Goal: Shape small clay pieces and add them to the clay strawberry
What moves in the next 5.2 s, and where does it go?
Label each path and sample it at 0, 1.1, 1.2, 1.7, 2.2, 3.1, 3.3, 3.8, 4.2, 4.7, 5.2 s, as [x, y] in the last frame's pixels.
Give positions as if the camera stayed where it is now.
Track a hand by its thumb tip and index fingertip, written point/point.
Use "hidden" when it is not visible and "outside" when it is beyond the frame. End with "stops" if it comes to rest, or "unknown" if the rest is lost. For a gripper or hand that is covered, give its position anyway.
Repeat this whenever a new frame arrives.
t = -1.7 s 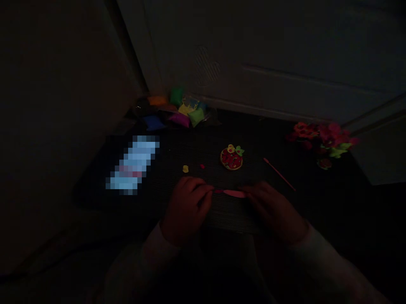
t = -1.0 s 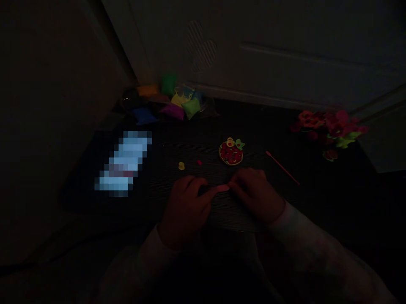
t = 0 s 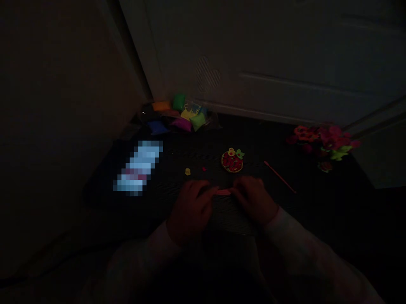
pink plastic clay knife: [228, 192] [224, 192] [224, 192] [223, 193] [255, 183] [240, 223] [246, 243] [252, 270] [247, 273] [244, 279] [243, 277]
thin red clay strip: hidden hidden hidden hidden hidden [233, 213] [239, 230] [245, 254] [242, 260] [242, 278] [208, 239]
left hand: [208, 198]/[217, 186] [210, 201]/[221, 192] [211, 201]/[220, 192] [213, 203]/[221, 193] [212, 193]/[216, 185] [233, 214]/[239, 223] [242, 243]/[251, 244] [257, 279]/[263, 278] [245, 270]/[257, 270] [237, 279]/[256, 283] [228, 273]/[257, 280]
right hand: [231, 188]/[233, 190] [226, 189]/[232, 188] [226, 189]/[232, 188] [227, 190]/[232, 190] [257, 185]/[257, 195] [243, 244]/[231, 245] [247, 268]/[229, 252] [253, 301]/[234, 286] outside/[229, 291] outside outside/[228, 298]

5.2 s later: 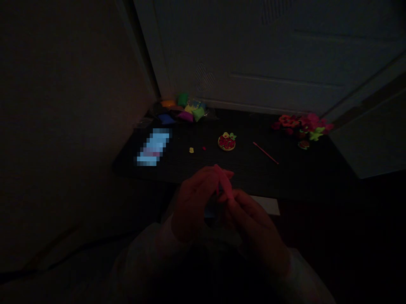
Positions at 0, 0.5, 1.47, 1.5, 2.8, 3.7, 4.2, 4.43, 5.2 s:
pink plastic clay knife: [228, 190] [261, 175] [267, 158] [267, 158] [261, 163] stops
thin red clay strip: [206, 174] [195, 172] hidden hidden [219, 162] stops
left hand: [216, 174]/[233, 179] [181, 165]/[199, 172] [223, 204]/[223, 201] unknown
right hand: [229, 200]/[219, 201] [259, 182]/[254, 181] [265, 164]/[260, 163] [265, 164]/[260, 163] [221, 163]/[219, 164] [226, 165]/[222, 163] [223, 165]/[220, 165] [224, 166]/[220, 164] [227, 170]/[221, 164]

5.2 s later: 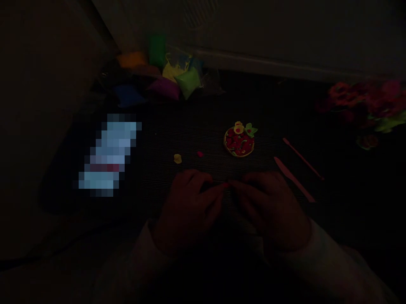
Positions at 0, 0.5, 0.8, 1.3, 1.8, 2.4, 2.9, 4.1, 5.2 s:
right hand: [239, 196]/[228, 183] [242, 200]/[230, 186] [243, 197]/[232, 186] [241, 199]/[230, 186] [244, 198]/[233, 185] [246, 195]/[235, 181] [242, 199]/[234, 183] [238, 204]/[231, 188] [230, 207]/[223, 189]

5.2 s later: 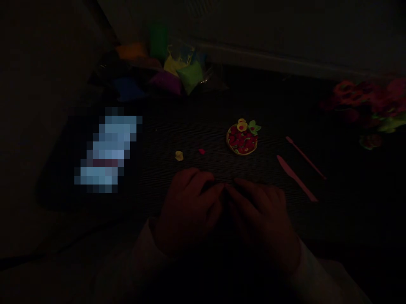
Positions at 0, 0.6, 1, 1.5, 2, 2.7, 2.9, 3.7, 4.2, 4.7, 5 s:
thin red clay strip: [226, 186] [226, 184] [221, 185] [218, 185] [232, 175] stops
small red clay lump: [202, 151] [202, 151] [202, 151] [202, 151] [202, 151] [202, 151] [202, 151] [202, 151] [202, 151] [201, 151] [221, 170]
small yellow clay piece: [179, 155] [179, 155] [179, 155] [179, 155] [179, 155] [179, 155] [179, 155] [188, 159] hidden hidden hidden
left hand: [217, 196]/[223, 185] [217, 196]/[223, 186] [209, 188]/[217, 182] [209, 187]/[216, 183] [207, 186]/[215, 182] [205, 183]/[214, 177] [195, 172]/[198, 164] [189, 161]/[188, 153] [189, 155]/[190, 144] [199, 152]/[200, 150] [216, 173]/[219, 170]
right hand: [231, 206]/[225, 187] [233, 203]/[226, 188] [230, 206]/[220, 189] [227, 207]/[216, 192] [231, 201]/[227, 189] [237, 184]/[234, 178] [237, 183]/[236, 177] [251, 184]/[246, 175] [240, 181]/[230, 173] [240, 179]/[232, 170] [243, 186]/[237, 173]

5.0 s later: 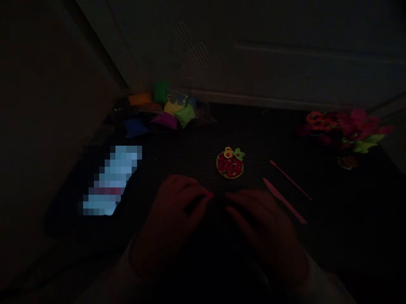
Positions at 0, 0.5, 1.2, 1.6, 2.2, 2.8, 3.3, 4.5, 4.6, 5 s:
small red clay lump: [210, 195] [226, 222] [208, 195] [199, 178] stops
left hand: [206, 198]/[209, 195] [222, 229]/[226, 225] [206, 196]/[208, 195] [198, 179]/[200, 177] [197, 184]/[195, 173] [185, 200]/[187, 190] [178, 194]/[181, 188] stops
right hand: [231, 210]/[225, 198] [230, 229]/[225, 227] [260, 233]/[257, 244] [254, 221]/[251, 213] [254, 217]/[251, 232] [244, 223]/[244, 229] [251, 213]/[240, 212] [252, 217]/[237, 212] [248, 219]/[238, 216] [247, 218]/[241, 223]

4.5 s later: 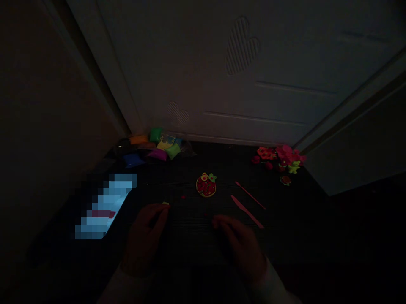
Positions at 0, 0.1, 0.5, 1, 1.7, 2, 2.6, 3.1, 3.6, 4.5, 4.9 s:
left hand: [167, 209]/[168, 207] [167, 209]/[168, 207] [167, 210]/[169, 207] [167, 210]/[169, 207] [168, 211]/[171, 209] [168, 211]/[171, 209] [168, 211]/[171, 208] [168, 211]/[171, 209] [168, 211]/[171, 209] [152, 243]/[155, 231] unknown
right hand: [221, 223]/[212, 222] [219, 225]/[213, 226] [218, 224]/[216, 232] [213, 231]/[211, 234] [214, 251]/[209, 228] [213, 253]/[208, 231] [212, 253]/[208, 230] [210, 256]/[207, 230] [208, 256]/[207, 228] [215, 258]/[209, 231] unknown

